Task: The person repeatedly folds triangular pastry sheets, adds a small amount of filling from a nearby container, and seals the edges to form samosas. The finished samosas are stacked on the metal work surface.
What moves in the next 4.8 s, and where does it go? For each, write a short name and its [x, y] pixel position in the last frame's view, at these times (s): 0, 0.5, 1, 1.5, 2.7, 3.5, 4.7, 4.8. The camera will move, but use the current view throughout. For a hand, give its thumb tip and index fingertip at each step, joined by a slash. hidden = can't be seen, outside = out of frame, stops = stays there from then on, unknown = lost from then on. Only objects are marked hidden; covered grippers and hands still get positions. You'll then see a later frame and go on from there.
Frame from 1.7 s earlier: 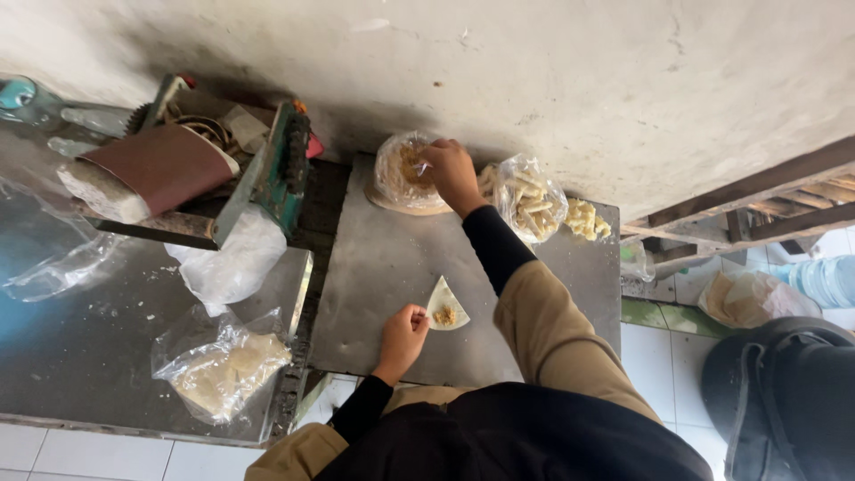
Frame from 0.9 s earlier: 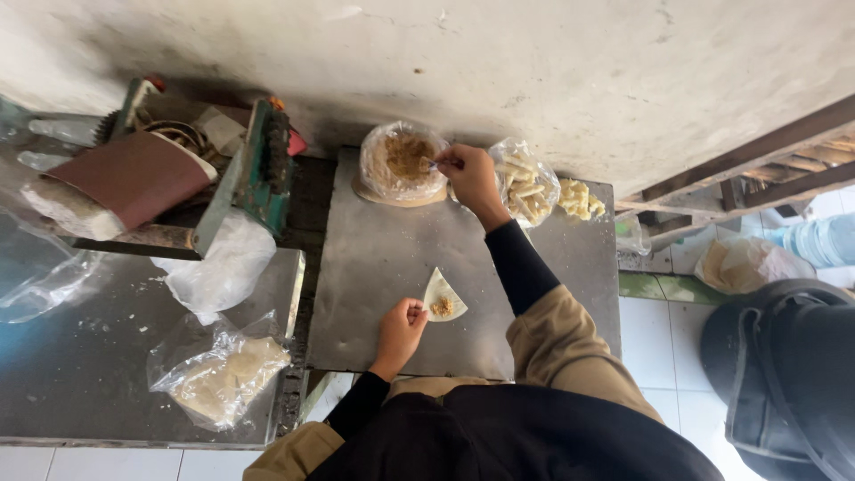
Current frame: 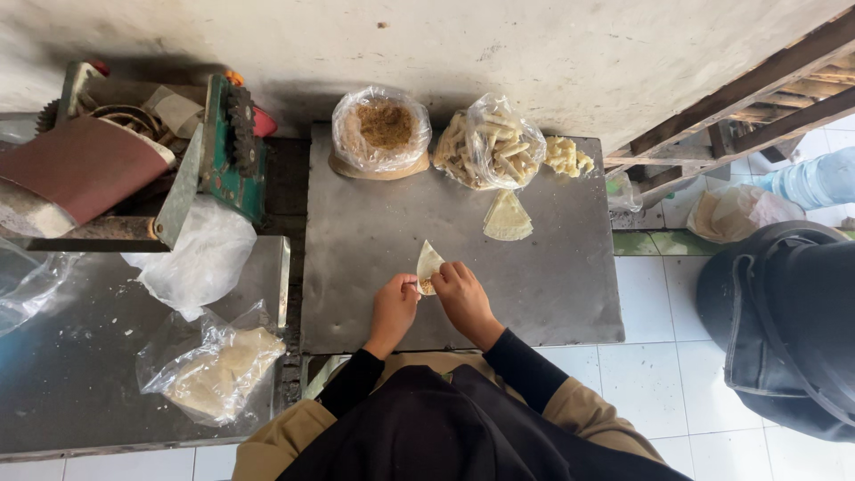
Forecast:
small metal spoon: [429, 282] [449, 195] [368, 130] stops
left hand: [412, 288]/[415, 281] [421, 285]/[415, 277] [419, 281]/[413, 273] [428, 285]/[420, 283] [439, 293]/[427, 292] [434, 290]/[426, 279] [425, 274]/[415, 279] [426, 270]/[417, 271]
right hand: [444, 292]/[439, 284] [451, 198]/[454, 193] [451, 250]/[456, 236] [455, 289]/[461, 285] [440, 287]/[437, 284] [442, 278]/[439, 273] [439, 270]/[444, 267] [440, 268]/[444, 263]

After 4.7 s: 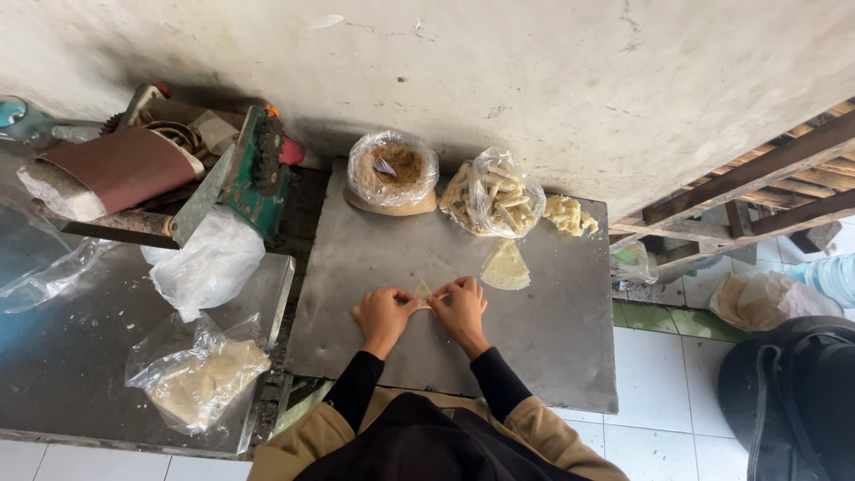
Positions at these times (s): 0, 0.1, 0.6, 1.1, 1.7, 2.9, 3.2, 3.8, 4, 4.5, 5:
triangular pastry sheet: [422, 297] [424, 297] [424, 296] [427, 272] hidden hidden hidden hidden hidden hidden hidden
triangular pastry sheet: hidden hidden hidden hidden [509, 258] [523, 252] [510, 249] [434, 285] [432, 279] stops
left hand: [417, 303]/[407, 307] [418, 299]/[410, 299] [420, 301]/[414, 300] [417, 238]/[414, 235] [527, 190]/[520, 159] [478, 284]/[493, 267] [466, 267]/[470, 262] [418, 290]/[415, 280] [415, 285]/[413, 273] [407, 289]/[407, 277] [409, 290]/[408, 277]
right hand: [431, 301]/[437, 299] [432, 299]/[436, 295] [433, 299]/[436, 296] [434, 243]/[445, 238] [499, 280]/[507, 270] [541, 248]/[542, 245] [520, 248]/[520, 244] [418, 177]/[417, 173] [377, 150]/[381, 140] [388, 149]/[386, 141] [388, 156]/[384, 157]

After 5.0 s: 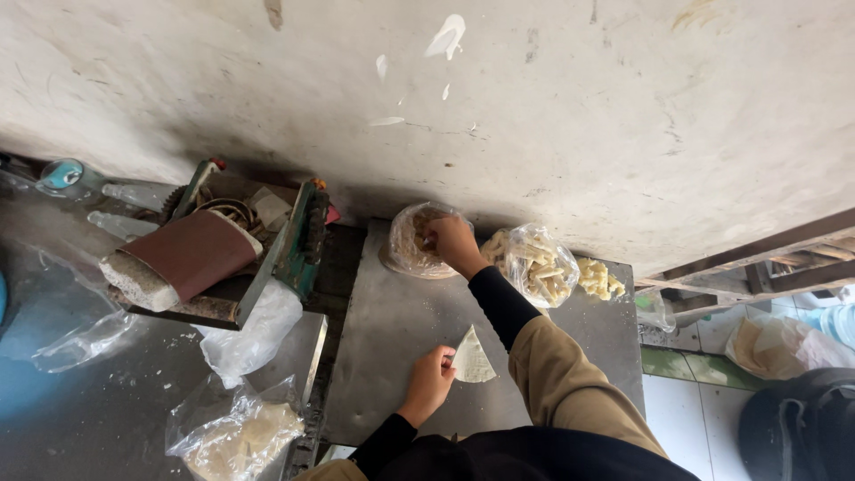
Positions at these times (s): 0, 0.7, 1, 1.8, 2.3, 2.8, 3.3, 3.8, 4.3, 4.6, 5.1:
triangular pastry sheet: [472, 358] [474, 363] [476, 368] [473, 369] [475, 372] [477, 369] [477, 363] [480, 373] [478, 366] [478, 364] [477, 359]
small metal spoon: hidden [462, 267] [483, 360] [477, 376] [474, 372] [483, 378] [445, 252] stops
left hand: [454, 368]/[452, 353] [455, 373]/[451, 355] [457, 378]/[453, 358] [459, 381]/[455, 359] [465, 381]/[462, 361] [463, 380]/[457, 361] [460, 370]/[458, 352] [477, 382]/[473, 380] [475, 400]/[474, 385] [467, 389]/[470, 384] [475, 380]/[468, 379]
right hand: [434, 235]/[430, 235] [474, 274]/[473, 268] [495, 367]/[493, 360] [490, 393]/[488, 389] [490, 378]/[481, 371] [499, 384]/[493, 377] [474, 293]/[486, 271] [496, 391]/[504, 387] [484, 393]/[486, 376] [481, 394]/[479, 378] [481, 375]/[478, 373]

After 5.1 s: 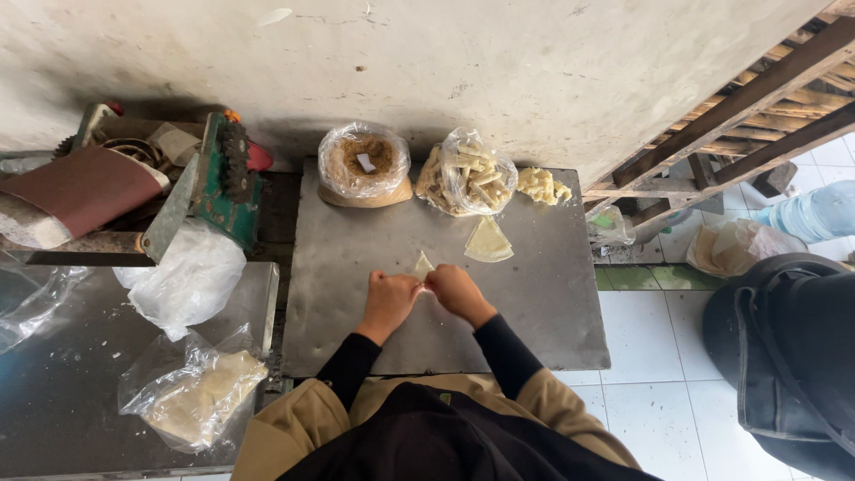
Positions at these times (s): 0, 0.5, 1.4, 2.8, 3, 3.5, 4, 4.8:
clear plastic bag of rolled pastries: [468, 174] [468, 174] [468, 174] [468, 174] [468, 174] [468, 174] [482, 161] [469, 175]
left hand: [422, 288]/[416, 289] [415, 285]/[415, 284] [414, 273]/[408, 274] [418, 276]/[414, 275] [416, 273]/[408, 273] [432, 274]/[426, 266] [478, 162]/[444, 138] [430, 182]/[411, 182]
right hand: [430, 286]/[427, 285] [429, 289]/[429, 284] [426, 273]/[432, 270] [428, 275]/[430, 272] [431, 271]/[437, 269] [456, 249]/[463, 247] [519, 196]/[524, 196] [480, 239]/[484, 230]

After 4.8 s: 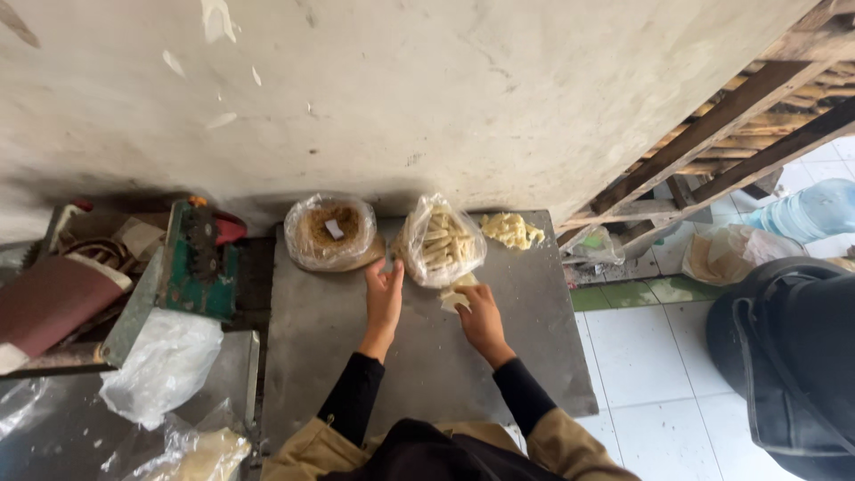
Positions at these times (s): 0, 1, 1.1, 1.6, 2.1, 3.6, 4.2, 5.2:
triangular pastry sheet: [456, 295] [456, 295] [456, 295] [464, 297] [472, 297] [378, 355] [368, 342] [364, 349]
left hand: [399, 255]/[384, 252] [395, 206]/[401, 213] [393, 222]/[394, 221] [447, 318]/[443, 314] [460, 305]/[457, 299] [363, 365]/[347, 358] [357, 356]/[350, 349] [351, 356]/[346, 339]
right hand: [460, 301]/[463, 291] [478, 194]/[473, 196] [481, 209]/[479, 208] [466, 325]/[464, 318] [478, 304]/[481, 303] [354, 309]/[359, 306] [306, 223]/[307, 215] [322, 224]/[316, 221]

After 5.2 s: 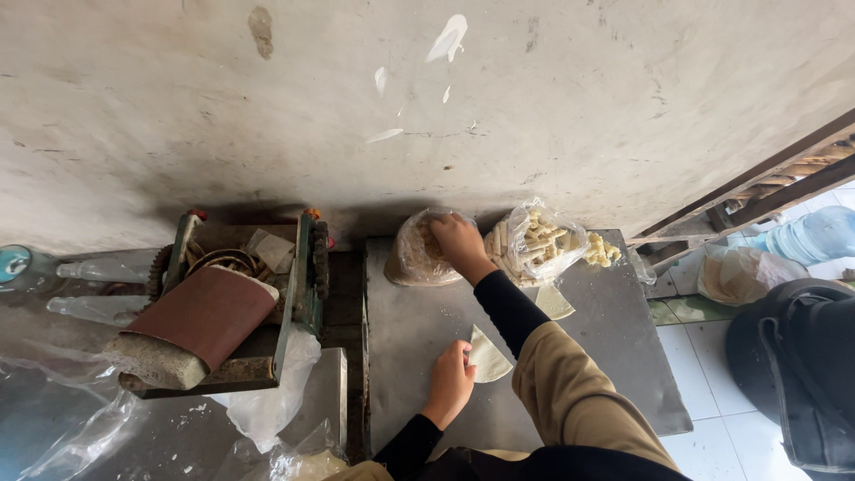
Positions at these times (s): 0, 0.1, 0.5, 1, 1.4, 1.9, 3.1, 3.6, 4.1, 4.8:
small metal spoon: hidden hidden hidden hidden [437, 238] [490, 329] [511, 326] [448, 245] stops
left hand: [473, 365]/[468, 348] [472, 366]/[466, 350] [472, 367]/[467, 353] [471, 368]/[463, 352] [475, 369]/[465, 353] [476, 375]/[469, 360] [477, 374]/[472, 364] [484, 381]/[477, 361] [496, 390]/[489, 379] [488, 384]/[491, 378]
right hand: [442, 236]/[437, 232] [435, 238]/[432, 235] [430, 244]/[424, 235] [439, 243]/[433, 240] [448, 241]/[446, 233] [510, 337]/[506, 329] [524, 335]/[525, 330] [521, 318]/[526, 301] [513, 376]/[518, 367] [508, 379]/[510, 362]

